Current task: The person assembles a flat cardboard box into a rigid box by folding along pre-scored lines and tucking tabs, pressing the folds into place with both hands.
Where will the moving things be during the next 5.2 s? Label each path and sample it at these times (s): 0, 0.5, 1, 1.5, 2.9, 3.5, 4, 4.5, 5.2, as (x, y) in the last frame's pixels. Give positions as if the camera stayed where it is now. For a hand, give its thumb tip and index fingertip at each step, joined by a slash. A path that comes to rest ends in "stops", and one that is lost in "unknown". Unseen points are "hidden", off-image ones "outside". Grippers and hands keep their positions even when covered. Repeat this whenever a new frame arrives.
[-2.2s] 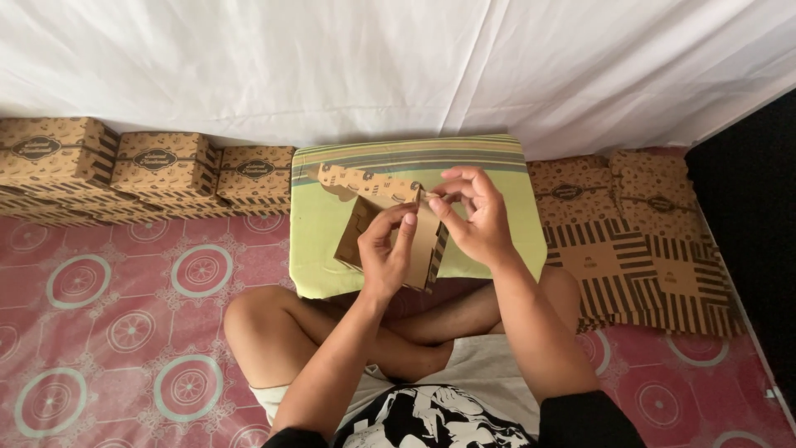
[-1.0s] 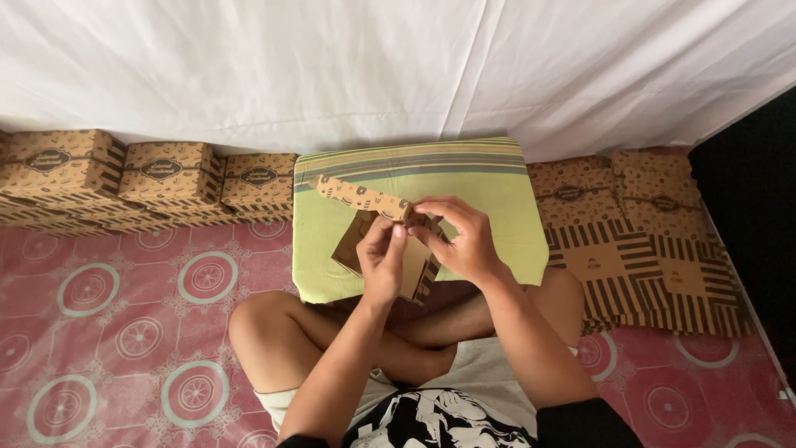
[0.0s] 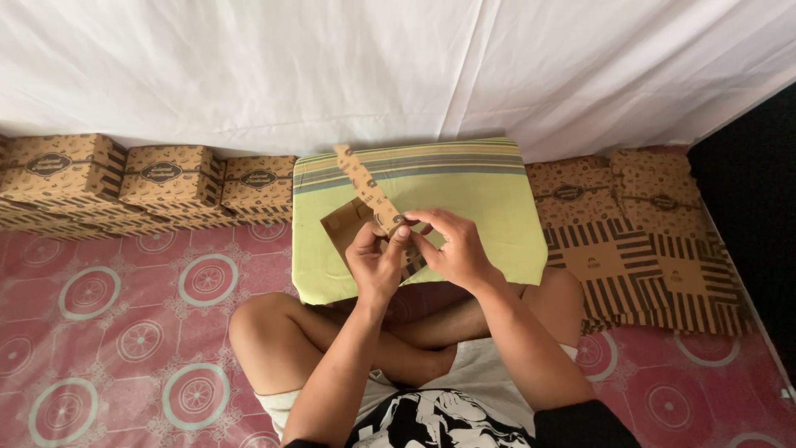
brown patterned cardboard box with lid: (371, 224) (375, 222) (409, 218) (415, 212) (439, 243) (436, 245) (435, 243) (437, 246) (440, 248)
left hand: (410, 229)/(396, 239) (432, 242)/(415, 239) (359, 208)/(336, 182) (377, 187)/(366, 167) (419, 215)/(419, 209) (415, 218)/(415, 215) (416, 221)/(416, 220) (414, 228)/(422, 222) (428, 230)/(415, 213)
right hand: (410, 234)/(405, 213) (410, 241)/(415, 207) (471, 188)/(464, 159) (473, 186)/(487, 160) (425, 220)/(428, 219) stops

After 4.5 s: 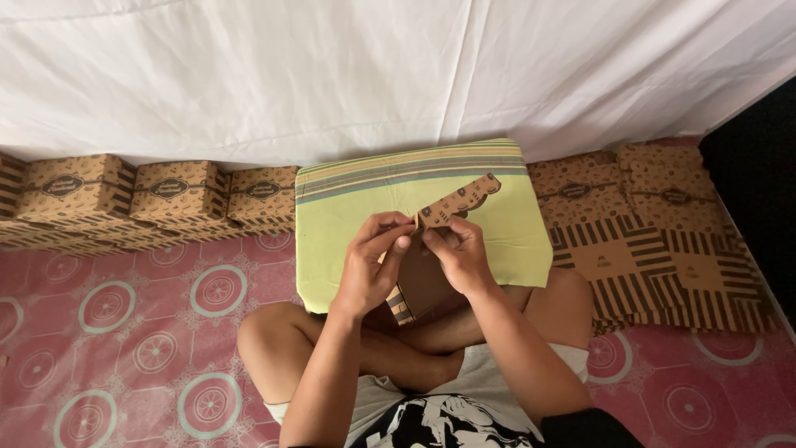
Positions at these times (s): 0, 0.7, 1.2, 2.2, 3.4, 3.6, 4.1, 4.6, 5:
brown patterned cardboard box with lid: (433, 251) (437, 254) (439, 252) (440, 251) (430, 249) (432, 249) (412, 233) stops
left hand: (408, 235)/(416, 229) (424, 236)/(410, 219) (421, 236)/(417, 224) (401, 233)/(408, 228) (374, 239)/(382, 244) (373, 242)/(382, 248) (353, 217)/(343, 195) (369, 226)/(370, 223) (368, 226)/(367, 221)
right hand: (423, 233)/(423, 231) (422, 228)/(421, 227) (421, 235)/(421, 231) (409, 238)/(413, 231) (460, 172)/(471, 158) (457, 181)/(471, 160) (447, 189)/(458, 167) (450, 209)/(448, 201) (450, 215)/(449, 212)

